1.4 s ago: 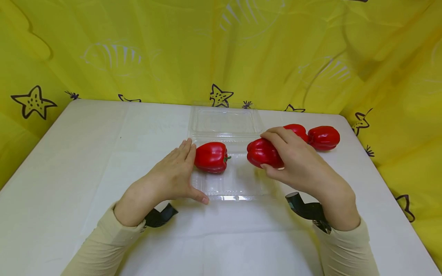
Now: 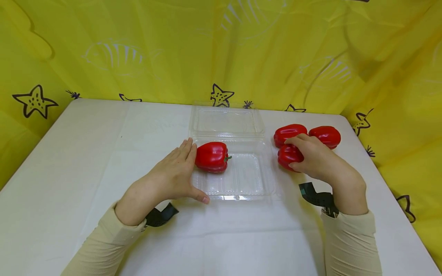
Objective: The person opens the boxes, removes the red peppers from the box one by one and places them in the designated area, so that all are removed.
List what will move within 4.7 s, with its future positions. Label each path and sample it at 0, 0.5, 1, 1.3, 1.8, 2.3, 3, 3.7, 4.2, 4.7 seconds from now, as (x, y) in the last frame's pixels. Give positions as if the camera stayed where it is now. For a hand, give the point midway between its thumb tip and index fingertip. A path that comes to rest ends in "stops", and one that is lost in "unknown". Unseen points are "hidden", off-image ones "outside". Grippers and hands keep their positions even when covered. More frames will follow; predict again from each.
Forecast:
red bell pepper: (212, 156) (212, 156) (212, 156) (212, 156) (212, 156) (212, 156) (211, 157) (214, 158) (226, 166) (239, 159)
right hand: (291, 157) (291, 165) (290, 163) (286, 153) (261, 146) (238, 151) (214, 159) (213, 166) (222, 168) (234, 160)

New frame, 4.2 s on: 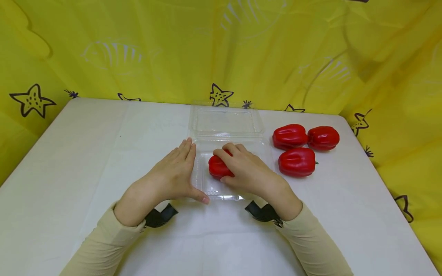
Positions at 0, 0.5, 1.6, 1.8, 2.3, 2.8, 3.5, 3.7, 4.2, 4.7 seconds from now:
red bell pepper: (225, 166) (238, 159) (261, 152) (268, 150) (292, 143) (305, 146) (327, 144) (330, 146) (332, 151) (332, 158)
right hand: (221, 168) (233, 160) (261, 153) (269, 150) (293, 146) (307, 147) (329, 146) (334, 148) (333, 152) (331, 158)

